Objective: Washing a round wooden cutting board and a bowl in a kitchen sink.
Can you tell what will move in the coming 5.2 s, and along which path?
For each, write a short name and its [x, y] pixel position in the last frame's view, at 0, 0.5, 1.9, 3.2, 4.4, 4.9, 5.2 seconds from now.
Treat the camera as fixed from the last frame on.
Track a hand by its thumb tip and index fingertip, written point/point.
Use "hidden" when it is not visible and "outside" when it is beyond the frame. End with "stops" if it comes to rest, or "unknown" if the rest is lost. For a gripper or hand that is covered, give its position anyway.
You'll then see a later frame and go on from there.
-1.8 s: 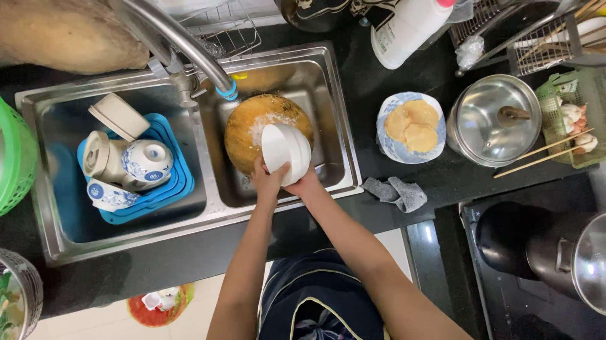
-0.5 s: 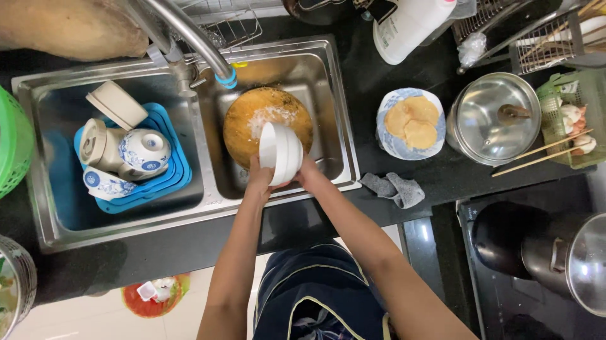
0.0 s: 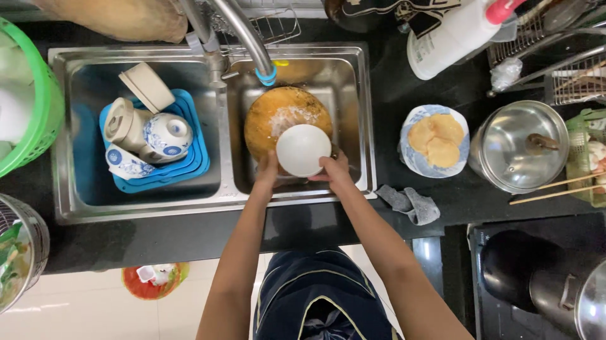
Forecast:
white bowl: [303, 150] [323, 150] [318, 121] stops
round wooden cutting board: [288, 127] [287, 130] [270, 150] [290, 175] [302, 177] stops
steel wool scrubber: hidden hidden hidden [327, 159] [323, 145] [306, 132] [283, 160]
left hand: [272, 154]/[272, 151] [261, 154]/[261, 149] [260, 162]/[263, 162] [266, 197]/[265, 191] [281, 200]/[278, 191] [285, 201]/[284, 189] [286, 198]/[280, 181]
right hand: [318, 161]/[325, 148] [336, 167]/[337, 155] [324, 135]/[322, 134] [327, 163]/[330, 151] [320, 157]/[318, 150] [301, 138]/[300, 128] [284, 179]/[277, 164]

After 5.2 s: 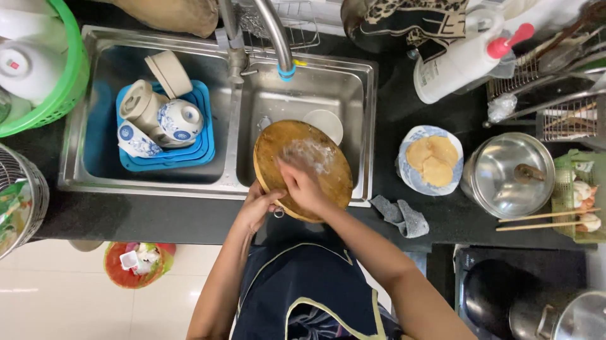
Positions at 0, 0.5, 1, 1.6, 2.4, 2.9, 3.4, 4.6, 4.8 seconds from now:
steel wool scrubber: [285, 156] [283, 156] [291, 153] [305, 143] [308, 144] [295, 155] [314, 164] [326, 165] [321, 160]
right hand: [283, 174]/[279, 159] [279, 171]/[275, 157] [283, 169]/[281, 152] [302, 152]/[299, 144] [302, 154]/[299, 146] [294, 169]/[290, 156] [307, 179]/[302, 167] [320, 174]/[321, 169] [315, 168]/[316, 165]

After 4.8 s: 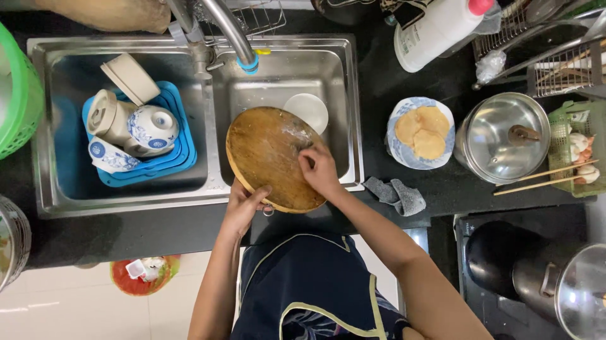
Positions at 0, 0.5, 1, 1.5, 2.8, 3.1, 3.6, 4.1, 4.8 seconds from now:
round wooden cutting board: [279, 160] [276, 142] [282, 127] [279, 119] [260, 136] [258, 137] [274, 140] stops
steel wool scrubber: [306, 148] [284, 123] hidden hidden [280, 135] [256, 121] hidden hidden [275, 103]
left hand: [268, 187]/[260, 171] [256, 171]/[255, 159] [262, 148]/[261, 137] [260, 139]/[259, 128] [250, 151]/[249, 137] [248, 160]/[245, 142] [256, 158]/[257, 145] [258, 158]/[257, 144] [259, 165]/[256, 149]
right hand: [301, 157]/[301, 154] [278, 126]/[276, 120] [228, 77]/[216, 64] [229, 75]/[219, 68] [279, 140]/[281, 126] [244, 133]/[243, 114] [241, 120]/[250, 100] [249, 90]/[262, 82] [268, 104]/[271, 95]

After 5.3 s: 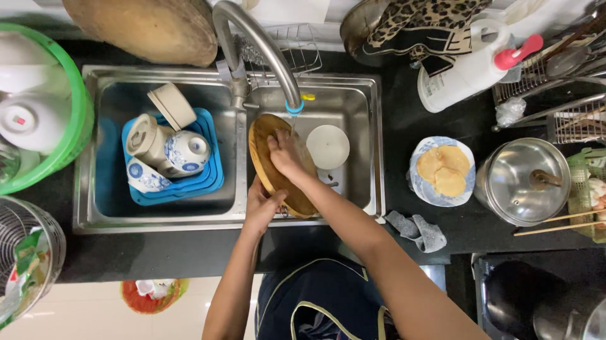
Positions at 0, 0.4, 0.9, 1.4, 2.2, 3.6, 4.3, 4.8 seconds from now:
steel wool scrubber: [285, 144] [270, 154] [294, 150] [298, 152] [293, 145] [292, 136] [292, 141] [280, 156]
left hand: [285, 192]/[277, 171] [276, 182]/[269, 165] [278, 196]/[273, 180] [277, 198]/[271, 179] [276, 201]/[268, 180] [271, 195]/[263, 177] [277, 196]/[271, 181] [274, 194]/[270, 179]
right hand: [270, 139]/[278, 131] [269, 164]/[269, 151] [288, 154]/[289, 146] [291, 160]/[293, 150] [286, 152]/[288, 140] [289, 150]/[289, 136] [290, 148]/[290, 134] [276, 171]/[275, 153]

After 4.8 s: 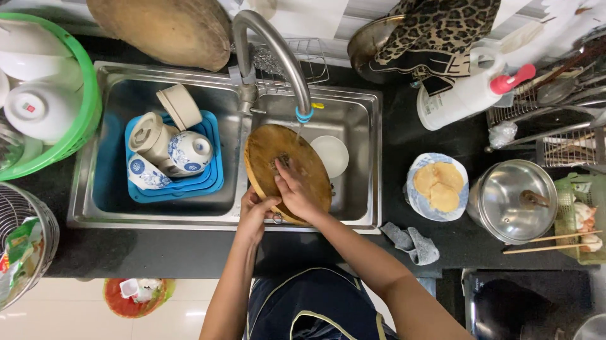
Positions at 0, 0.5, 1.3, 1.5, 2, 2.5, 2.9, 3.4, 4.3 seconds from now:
round wooden cutting board: [288, 175] [288, 173] [281, 168] [274, 166] [276, 163] [277, 165] [275, 164] [272, 163] [293, 172]
steel wool scrubber: [283, 161] [305, 159] [309, 152] [297, 159] [295, 153] [303, 143] [303, 142] [299, 140] [308, 138]
left hand: [276, 198]/[273, 183] [277, 199]/[273, 183] [273, 196]/[267, 178] [269, 192]/[261, 179] [271, 190]/[263, 176] [269, 189]/[261, 174] [267, 188]/[258, 174] [262, 188]/[256, 176] [278, 194]/[276, 178]
right hand: [279, 176]/[278, 159] [299, 169]/[299, 158] [304, 161]/[302, 160] [294, 165]/[293, 159] [291, 157]/[290, 150] [296, 149]/[297, 148] [293, 146]/[294, 143] [292, 149]/[292, 144] [296, 144]/[305, 135]

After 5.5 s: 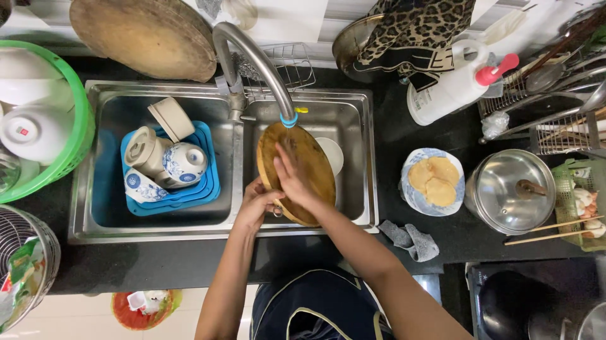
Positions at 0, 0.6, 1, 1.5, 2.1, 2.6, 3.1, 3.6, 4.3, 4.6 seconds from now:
round wooden cutting board: [296, 174] [291, 168] [298, 174] [302, 192] [288, 179] [290, 179] [289, 169] [298, 167] [300, 174] [298, 183]
left hand: [282, 193]/[281, 178] [286, 205]/[281, 184] [299, 210]/[292, 196] [273, 191]/[279, 184] [269, 191]/[268, 181] [270, 193]/[269, 184] [272, 182]/[270, 175] [280, 175]/[280, 169] [279, 180]/[281, 172] [277, 193]/[278, 185]
right hand: [276, 161]/[278, 144] [328, 156]/[321, 159] [322, 143]/[316, 154] [293, 133]/[296, 141] [276, 177]/[272, 161] [303, 172]/[304, 164] [289, 149]/[288, 140] [292, 176]/[289, 169] [276, 164]/[270, 152] [298, 135]/[299, 129]

